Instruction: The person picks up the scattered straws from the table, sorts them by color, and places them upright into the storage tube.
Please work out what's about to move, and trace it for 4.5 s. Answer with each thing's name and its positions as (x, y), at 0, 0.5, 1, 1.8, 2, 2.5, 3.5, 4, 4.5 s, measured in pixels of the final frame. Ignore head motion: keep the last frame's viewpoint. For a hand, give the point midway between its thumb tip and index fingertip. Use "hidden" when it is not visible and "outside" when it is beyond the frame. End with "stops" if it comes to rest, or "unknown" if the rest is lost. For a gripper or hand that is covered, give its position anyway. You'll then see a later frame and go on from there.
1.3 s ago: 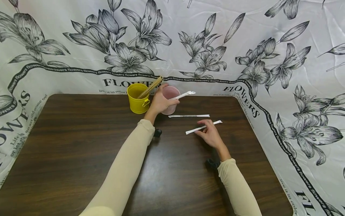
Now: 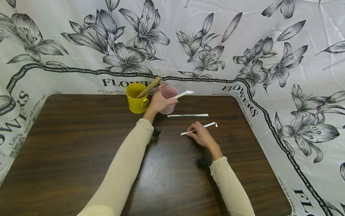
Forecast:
white paper-wrapped straw: (198, 128) (194, 122) (198, 104) (182, 88) (179, 90) (180, 96) stops
white paper-wrapped straw with printed text: (188, 115) (188, 115) (188, 115) (188, 115) (188, 115) (188, 115) (188, 115) (188, 118) (187, 126)
right hand: (184, 133) (188, 117) (205, 98) (186, 84) (185, 85) (190, 89) (188, 117) (186, 118) (183, 126)

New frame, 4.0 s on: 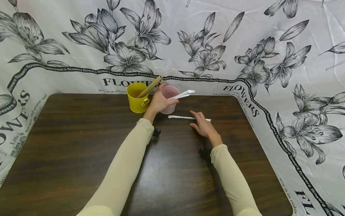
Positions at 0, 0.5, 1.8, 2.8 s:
white paper-wrapped straw with printed text: (189, 118) (188, 126) (198, 109) (187, 86)
right hand: (187, 118) (183, 126) (191, 110) (183, 85)

